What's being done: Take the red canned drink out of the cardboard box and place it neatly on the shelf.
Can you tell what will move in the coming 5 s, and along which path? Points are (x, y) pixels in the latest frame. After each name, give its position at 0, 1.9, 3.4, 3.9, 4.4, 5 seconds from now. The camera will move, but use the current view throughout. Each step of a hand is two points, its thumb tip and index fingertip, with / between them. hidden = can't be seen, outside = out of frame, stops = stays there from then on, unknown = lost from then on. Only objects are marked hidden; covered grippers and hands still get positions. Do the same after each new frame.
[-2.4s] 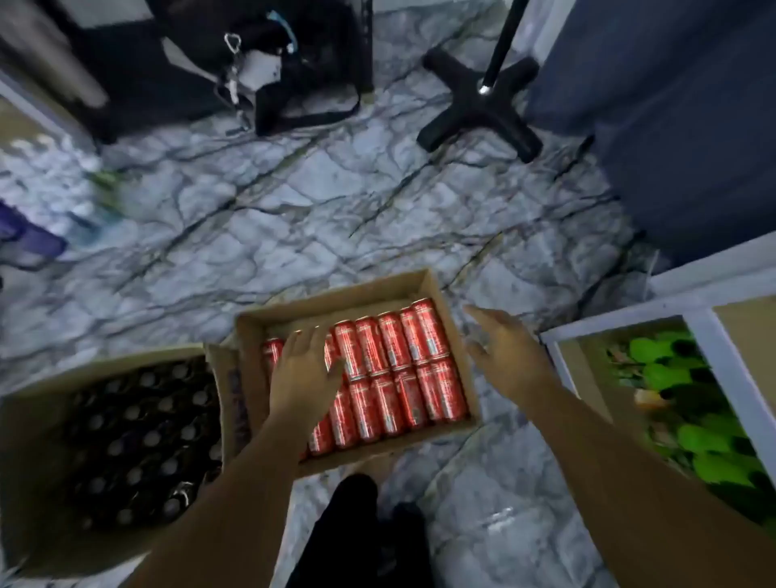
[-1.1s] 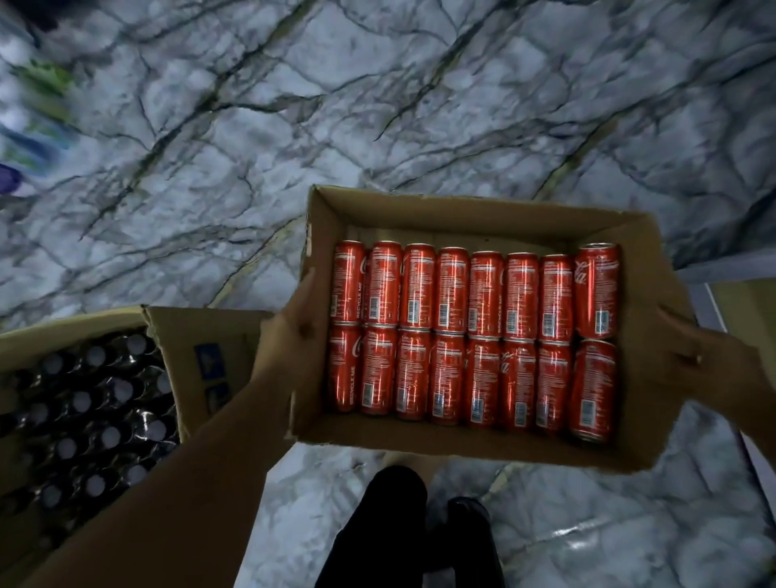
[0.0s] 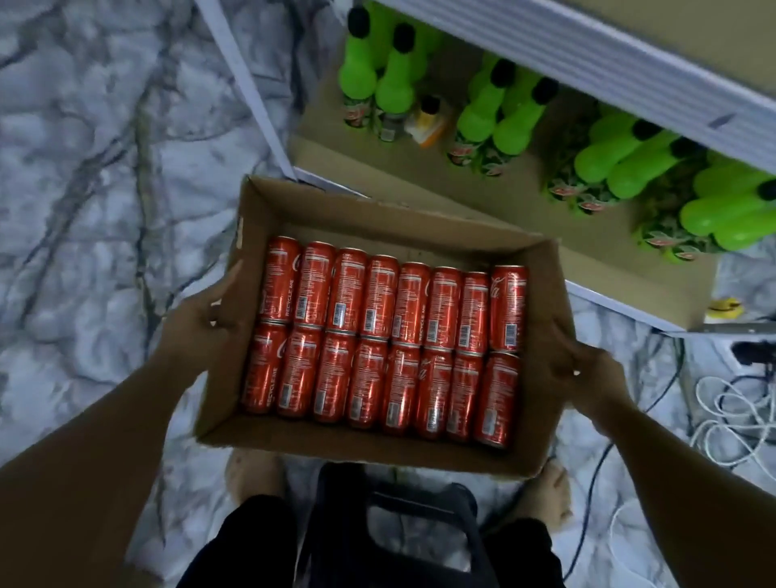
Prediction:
cardboard box of cans: (382, 330) (495, 374) stops
red soda can: (279, 279) (379, 297) (575, 185) hidden hidden hidden
red soda can: (314, 285) (426, 297) outside hidden hidden hidden
left hand: (236, 327)/(241, 268) (391, 286)/(410, 226) (636, 198)/(645, 53) unknown
right hand: (548, 375)/(552, 335) (419, 286)/(433, 259) (687, 222)/(734, 106) unknown

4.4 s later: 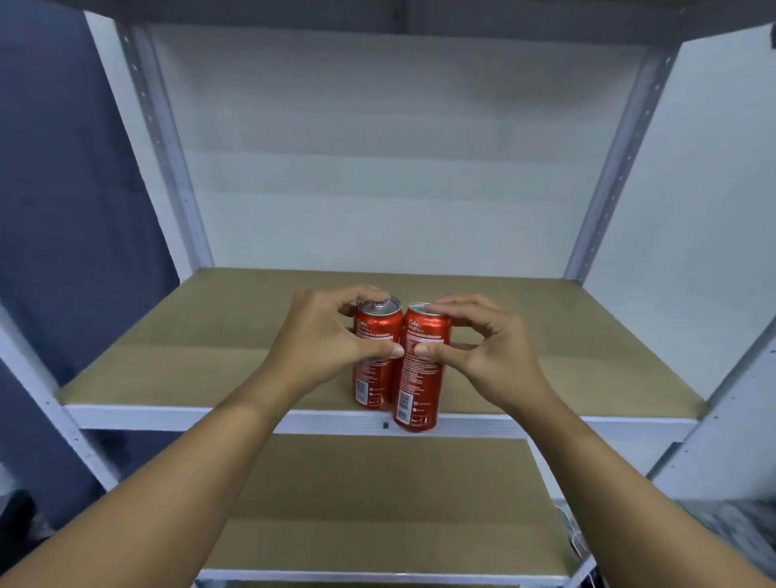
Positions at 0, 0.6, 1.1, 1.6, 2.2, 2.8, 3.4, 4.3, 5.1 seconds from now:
red soda can: (377, 354) (388, 329) (433, 291) (507, 263) (518, 255) stops
red soda can: (422, 367) (432, 330) (468, 293) (537, 265) (547, 261) stops
left hand: (400, 352)/(388, 298) (406, 353)/(379, 278) (446, 313)/(427, 261) (518, 280)/(501, 239) (512, 307)/(501, 284) (408, 478)/(409, 478) outside outside outside
right hand: (421, 352)/(425, 309) (417, 359)/(448, 283) (454, 321)/(474, 275) (529, 288)/(544, 255) (543, 310)/(552, 273) (429, 487)/(428, 475) outside outside outside

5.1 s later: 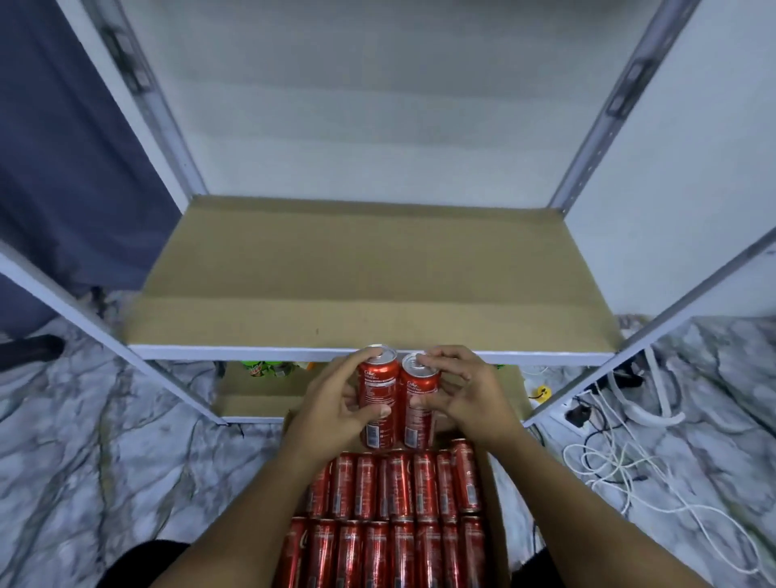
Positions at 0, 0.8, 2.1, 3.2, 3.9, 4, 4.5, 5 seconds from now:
red soda can: (378, 399) hidden outside outside stops
red soda can: (420, 401) hidden outside outside stops

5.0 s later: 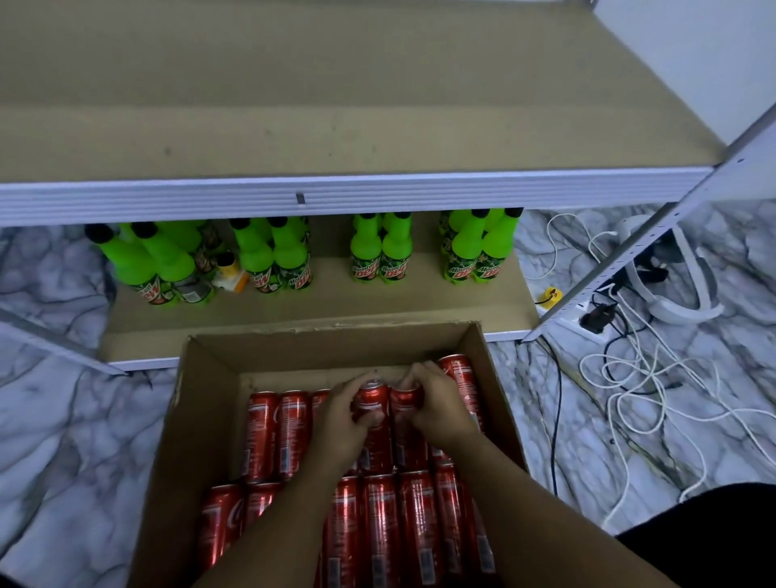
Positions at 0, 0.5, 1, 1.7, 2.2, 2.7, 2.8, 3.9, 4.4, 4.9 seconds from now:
red soda can: (373, 424) (407, 315) hidden hidden hidden hidden hidden hidden hidden hidden
red soda can: (409, 427) (467, 314) hidden hidden hidden hidden hidden hidden hidden hidden
left hand: (383, 415)/(377, 372) (416, 328)/(407, 262) unknown
right hand: (404, 418)/(405, 393) (451, 338)/(459, 277) unknown

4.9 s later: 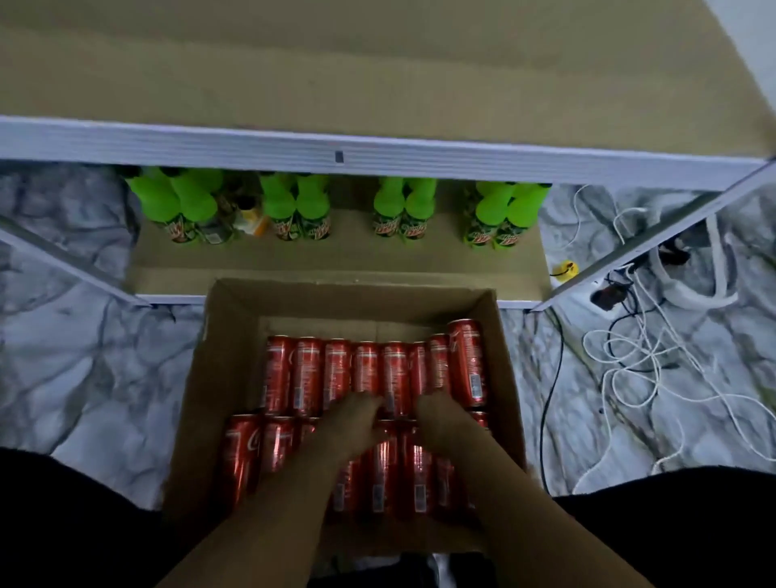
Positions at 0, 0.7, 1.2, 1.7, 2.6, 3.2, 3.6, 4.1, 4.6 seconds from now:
red soda can: (383, 468) (382, 474) (386, 431) (567, 190) hidden hidden hidden hidden hidden
red soda can: (418, 469) (416, 476) (422, 441) (683, 247) hidden hidden hidden hidden hidden
left hand: (388, 436)/(390, 407) (395, 452)/(385, 430) (400, 395)/(400, 373) outside unknown
right hand: (409, 424)/(408, 407) (410, 450)/(406, 427) (419, 411)/(416, 386) (763, 111)/(729, 30) unknown

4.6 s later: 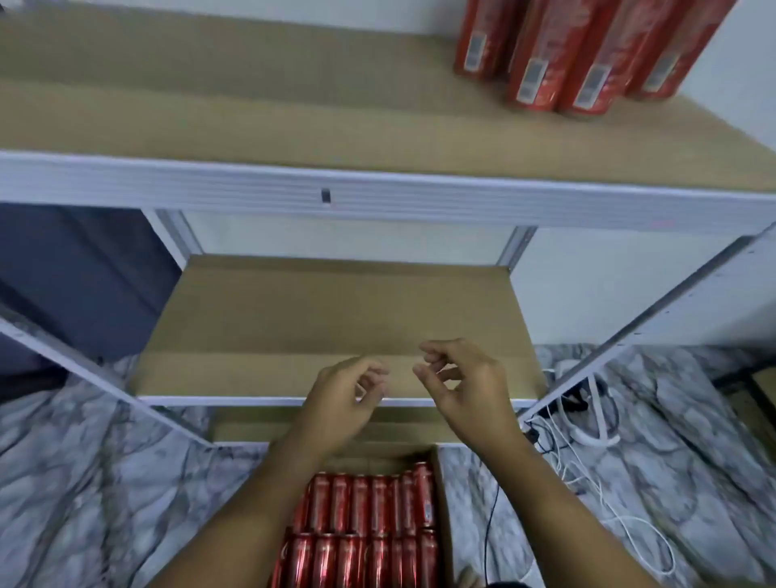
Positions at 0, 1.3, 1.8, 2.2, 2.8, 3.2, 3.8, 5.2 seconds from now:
red soda can: hidden (322, 574) (338, 516) (371, 451) (758, 76) outside outside hidden
red soda can: hidden (349, 570) (365, 517) (410, 449) (775, 151) outside outside hidden
left hand: (383, 387)/(390, 377) (332, 560)/(330, 545) (346, 499)/(341, 486) (384, 431)/(378, 408) outside outside outside unknown
right hand: (421, 367)/(421, 347) (344, 566)/(342, 538) (354, 513)/(358, 486) (399, 452)/(405, 407) outside outside outside (324, 521)/(323, 508)

